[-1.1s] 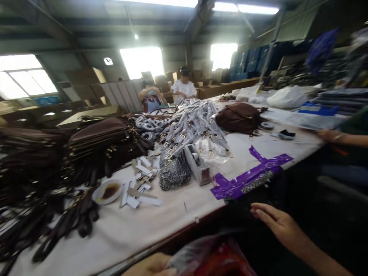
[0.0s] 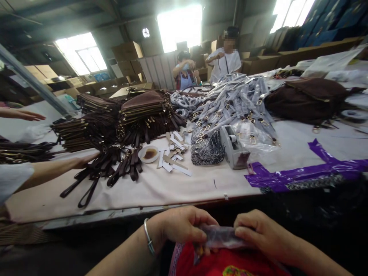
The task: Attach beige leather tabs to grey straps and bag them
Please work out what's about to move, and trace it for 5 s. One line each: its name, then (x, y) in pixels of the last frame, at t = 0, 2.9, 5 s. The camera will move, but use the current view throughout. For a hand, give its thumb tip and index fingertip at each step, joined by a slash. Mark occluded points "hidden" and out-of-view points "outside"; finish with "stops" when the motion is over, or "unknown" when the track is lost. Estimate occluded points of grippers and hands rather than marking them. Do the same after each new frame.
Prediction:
grey plastic-wrapped strap with clasps: (220, 237) (223, 194) (209, 189)
left hand: (211, 248)/(226, 240) (216, 205)/(217, 199) (209, 191)/(209, 193)
right hand: (236, 228)/(242, 240) (252, 206)/(241, 214) unknown

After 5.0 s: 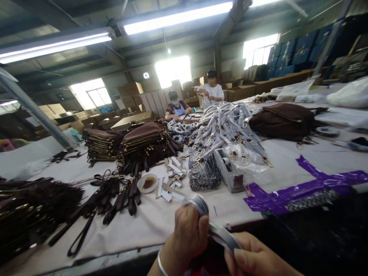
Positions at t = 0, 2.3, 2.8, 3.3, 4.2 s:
grey plastic-wrapped strap with clasps: (206, 217) hidden hidden (188, 231) outside
beige tab with white side: (178, 196) (173, 198) (179, 197) (189, 214) outside

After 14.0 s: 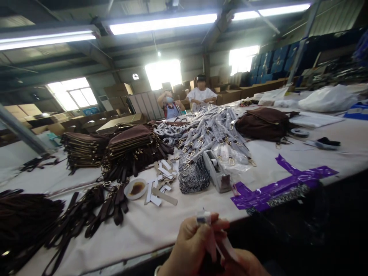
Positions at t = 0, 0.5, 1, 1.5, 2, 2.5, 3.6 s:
grey plastic-wrapped strap with clasps: (210, 232) (219, 236) (230, 256) (196, 228) (217, 227) (201, 227) (200, 229)
left hand: (210, 226)/(218, 221) (214, 234)/(222, 218) outside (174, 202)/(182, 211) (216, 253)/(217, 233) (189, 222)/(203, 252) (186, 225)/(198, 247)

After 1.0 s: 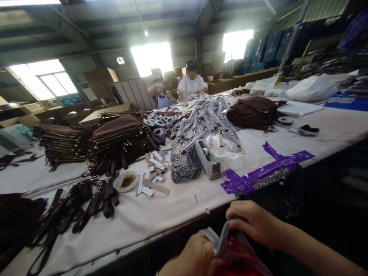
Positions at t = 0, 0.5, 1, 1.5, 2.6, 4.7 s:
grey plastic-wrapped strap with clasps: (219, 238) (186, 216) (206, 214) (190, 215) (190, 218) (198, 242)
left hand: (229, 264)/(231, 267) (163, 193)/(172, 201) (205, 237)/(206, 218) (177, 213)/(192, 239) (175, 216)/(187, 236) unknown
right hand: (227, 229)/(231, 230) (205, 251)/(208, 261) (213, 220)/(222, 226) (210, 227)/(201, 235) (203, 223)/(195, 235) (207, 243)/(207, 245)

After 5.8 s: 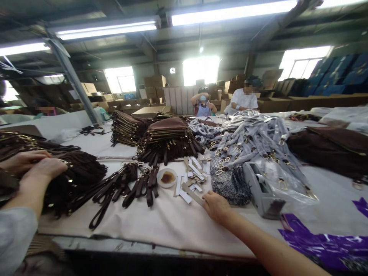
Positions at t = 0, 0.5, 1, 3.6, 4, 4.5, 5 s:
grey plastic-wrapped strap with clasps: hidden hidden hidden (232, 243) (254, 247) (272, 267) outside
beige tab with white side: (194, 196) (193, 195) (192, 199) (283, 229) outside outside outside
right hand: (204, 203)/(204, 203) (199, 207)/(200, 204) (200, 204)/(204, 204) (277, 245)/(283, 264) outside outside outside

